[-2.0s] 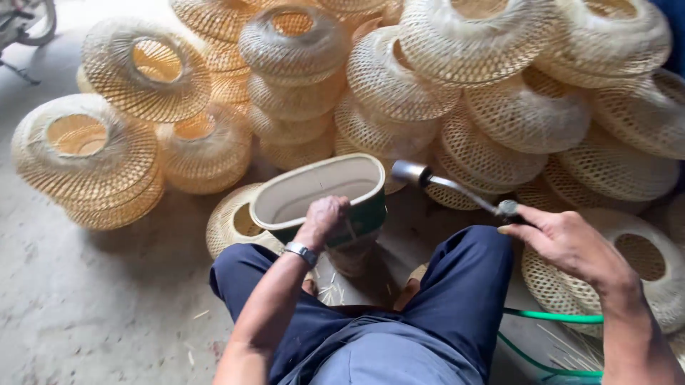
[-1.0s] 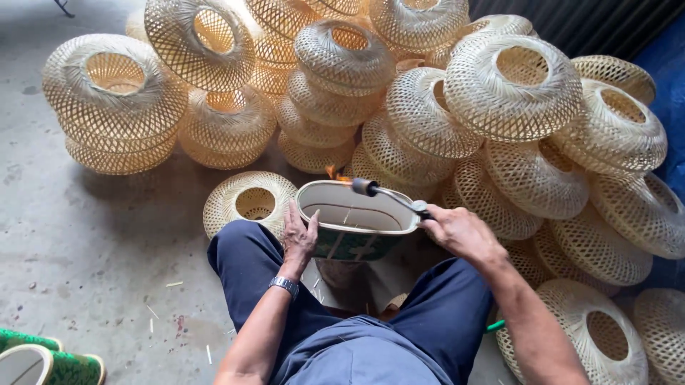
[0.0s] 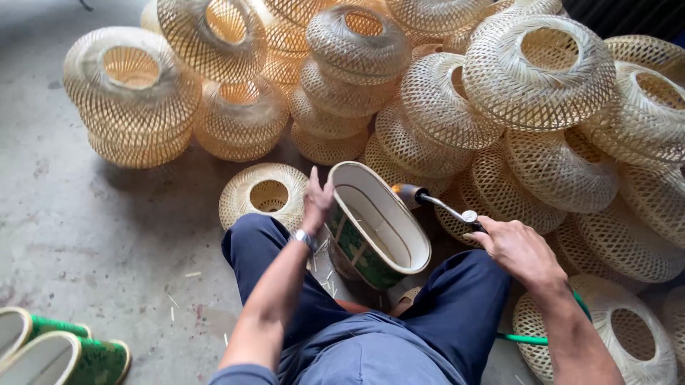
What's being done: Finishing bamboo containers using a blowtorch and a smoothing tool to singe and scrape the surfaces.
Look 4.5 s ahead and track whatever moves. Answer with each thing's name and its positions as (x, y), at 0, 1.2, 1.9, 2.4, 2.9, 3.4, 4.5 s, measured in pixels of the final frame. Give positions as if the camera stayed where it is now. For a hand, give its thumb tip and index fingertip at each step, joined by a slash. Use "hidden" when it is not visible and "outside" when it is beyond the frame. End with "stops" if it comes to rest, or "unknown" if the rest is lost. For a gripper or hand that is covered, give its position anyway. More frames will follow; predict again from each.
gas blowtorch with green hose: (444, 206) (473, 204) (443, 199) (413, 180) (405, 170) (382, 208) (449, 195)
green oval bamboo container: (375, 225) (392, 220) (398, 206) (387, 209) (368, 202) (372, 200) (366, 164)
left hand: (334, 187)/(315, 172) (343, 202)/(330, 191) (373, 191)/(335, 183) (379, 205)/(345, 186) (353, 209)/(331, 196) (349, 217)/(334, 201) (326, 164)/(322, 166)
right hand: (468, 233)/(471, 220) (489, 234)/(494, 224) (464, 229)/(468, 215) (438, 209)/(438, 195) (426, 189)/(435, 185) (405, 215)/(413, 213) (483, 230)/(475, 219)

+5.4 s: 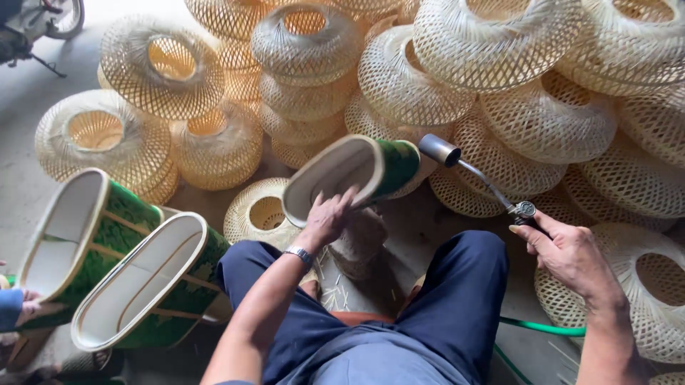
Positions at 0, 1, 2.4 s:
gas blowtorch with green hose: (490, 185) (418, 213) (433, 213)
green oval bamboo container: (351, 179) (344, 187) (302, 170)
left hand: (350, 211)/(342, 200) (306, 197)/(316, 202) (261, 200)/(275, 201)
right hand: (526, 234)/(518, 216) (443, 251)/(445, 227) (452, 252)/(453, 234)

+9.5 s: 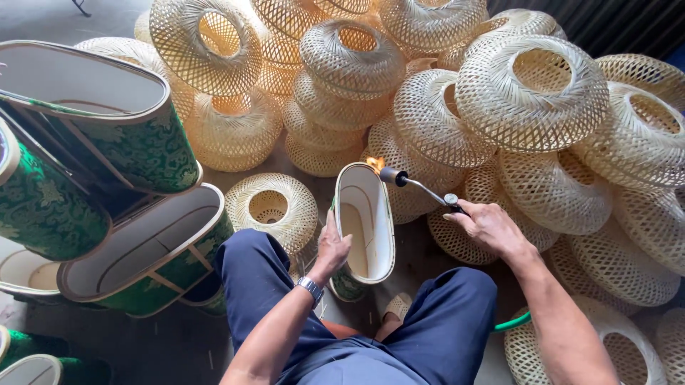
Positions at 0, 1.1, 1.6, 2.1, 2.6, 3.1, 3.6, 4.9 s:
gas blowtorch with green hose: (426, 190) (485, 227) (465, 222) (450, 228) (385, 211) (414, 219) (493, 236) (432, 261)
green oval bamboo container: (362, 229) (367, 228) (371, 226) (371, 230) (368, 231) (375, 229) (376, 209) (373, 217)
left hand: (343, 241)/(335, 211) (320, 218)/(316, 200) (325, 220)/(313, 196) (341, 216)/(312, 195) (359, 255)/(350, 231) (344, 230)/(341, 220) (366, 229)/(358, 226) (287, 227)/(273, 213)
right hand: (452, 215)/(451, 208) (512, 260)/(510, 247) (495, 253)/(492, 235) (480, 256)/(477, 236) (407, 232)/(416, 225) (446, 241)/(444, 229) (517, 272)/(520, 258) (463, 298)/(464, 277)

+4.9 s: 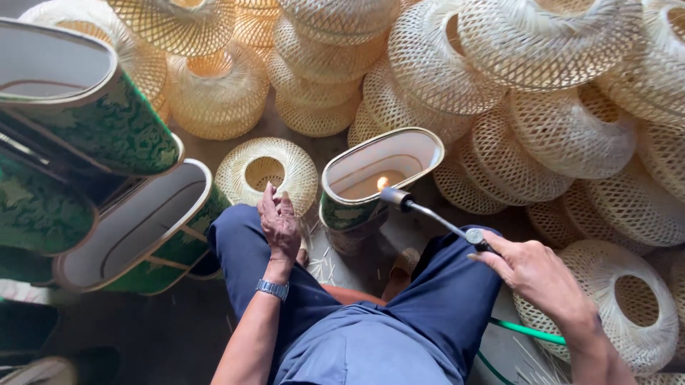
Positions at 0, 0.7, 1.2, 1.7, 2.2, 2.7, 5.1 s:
gas blowtorch with green hose: (441, 220) (473, 167) (433, 207) (431, 203) (451, 152) (460, 87) hidden
green oval bamboo container: (375, 179) (380, 178) (358, 182) (337, 155) (328, 124) (265, 98) outside
green oval bamboo container: (43, 205) (43, 205) (43, 205) (43, 205) (43, 205) (43, 205) outside
left hand: (286, 198)/(270, 184) (360, 225)/(354, 196) (338, 174)/(327, 174) (290, 151)/(288, 154) (252, 129)/(261, 132) (169, 135)/(185, 134) (16, 184)/outside
right hand: (475, 257)/(475, 234) (496, 205)/(502, 185) (461, 242)/(461, 219) (465, 240)/(463, 214) (490, 213)/(494, 183) (500, 156)/(498, 132) unknown

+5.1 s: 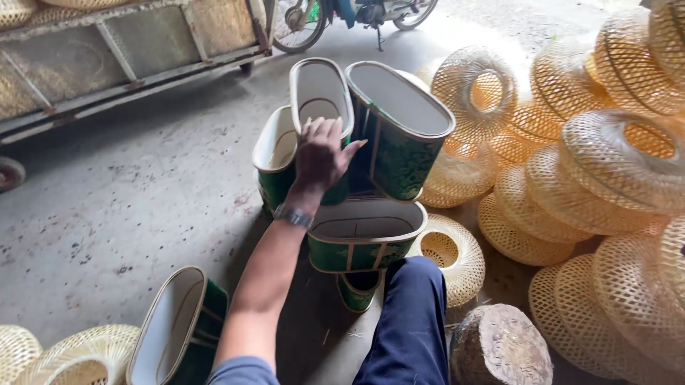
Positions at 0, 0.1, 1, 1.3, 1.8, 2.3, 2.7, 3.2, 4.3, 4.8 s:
gas blowtorch with green hose: hidden hidden outside outside outside (657, 292) outside (659, 292) (652, 307) (580, 310)
green oval bamboo container: (321, 123) (324, 122) (494, 213) (572, 254) (555, 298) (563, 298) (547, 297) (557, 301) (558, 294) (551, 291)
left hand: (357, 146)/(337, 124) (370, 135)/(351, 128) unknown

